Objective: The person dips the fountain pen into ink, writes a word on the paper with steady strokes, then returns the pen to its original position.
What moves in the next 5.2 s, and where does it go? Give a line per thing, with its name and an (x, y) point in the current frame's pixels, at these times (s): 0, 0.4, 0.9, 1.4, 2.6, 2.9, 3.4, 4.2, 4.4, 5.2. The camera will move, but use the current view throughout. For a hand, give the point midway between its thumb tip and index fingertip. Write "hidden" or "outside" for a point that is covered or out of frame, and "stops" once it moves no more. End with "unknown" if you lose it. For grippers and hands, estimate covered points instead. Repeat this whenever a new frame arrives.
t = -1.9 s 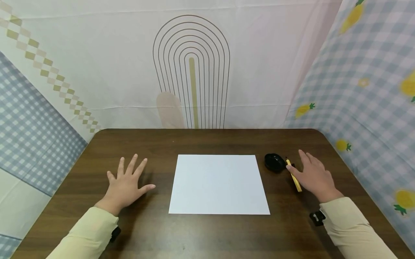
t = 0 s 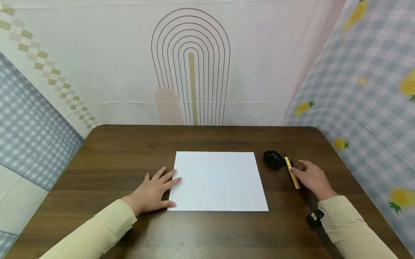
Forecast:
yellow fountain pen: (292, 172) (292, 172) (292, 172) (292, 172) (294, 168) (292, 166) (290, 165) (288, 165) stops
right hand: (296, 164) (297, 168) (295, 173) (294, 178) (297, 174) (296, 172) (294, 171) (293, 172) stops

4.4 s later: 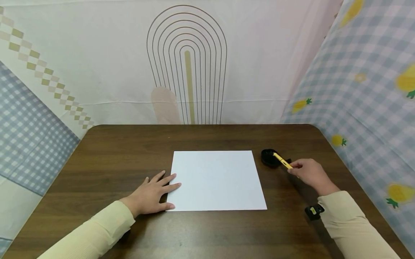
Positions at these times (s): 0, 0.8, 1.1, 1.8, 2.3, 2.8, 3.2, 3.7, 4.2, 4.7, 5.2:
yellow fountain pen: (285, 163) (283, 163) (283, 163) (283, 161) (283, 158) (282, 156) (281, 154) (281, 152) (280, 151) stops
right hand: (290, 170) (289, 168) (288, 168) (288, 164) (287, 159) (286, 155) (285, 153) (285, 150) (283, 149) (280, 148) (279, 148)

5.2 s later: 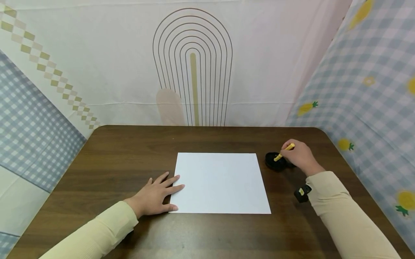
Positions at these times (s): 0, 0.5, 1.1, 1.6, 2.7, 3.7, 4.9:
yellow fountain pen: (283, 153) (283, 154) (285, 150) (284, 146) (257, 151) (237, 158) (220, 161)
right hand: (284, 152) (282, 153) (284, 149) (282, 144) (256, 149) (237, 156) (219, 158)

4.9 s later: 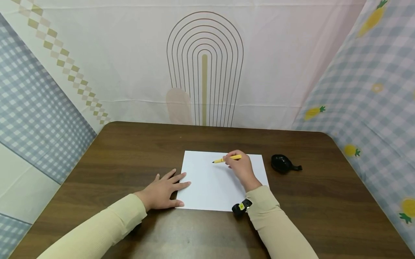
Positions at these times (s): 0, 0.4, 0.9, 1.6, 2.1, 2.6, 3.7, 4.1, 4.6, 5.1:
yellow fountain pen: (227, 160) (224, 160) (222, 160) (219, 161) (218, 161) (221, 161) (230, 161) (234, 160) (239, 160) (244, 160)
right hand: (226, 157) (223, 158) (221, 158) (218, 158) (219, 159) (221, 159) (230, 159) (234, 159) (239, 159) (244, 159)

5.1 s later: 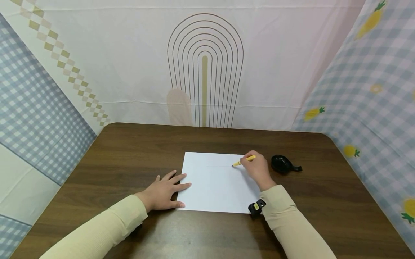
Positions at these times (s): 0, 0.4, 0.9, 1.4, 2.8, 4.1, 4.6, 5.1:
yellow fountain pen: (244, 161) (246, 161) (248, 161) (251, 161) (248, 156) (239, 153) stops
right hand: (244, 160) (246, 160) (248, 160) (251, 159) (248, 154) (240, 151) stops

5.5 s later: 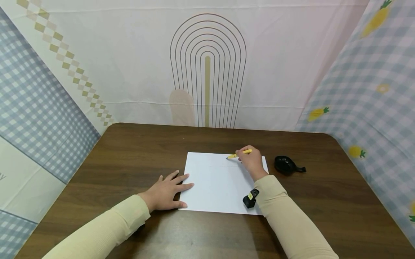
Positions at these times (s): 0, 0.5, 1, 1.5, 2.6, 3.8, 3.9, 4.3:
yellow fountain pen: (239, 154) (239, 155) (238, 158) (237, 159) (235, 164) (231, 170) (231, 170) (230, 173)
right hand: (239, 152) (239, 152) (238, 155) (237, 157) (234, 162) (231, 169) stops

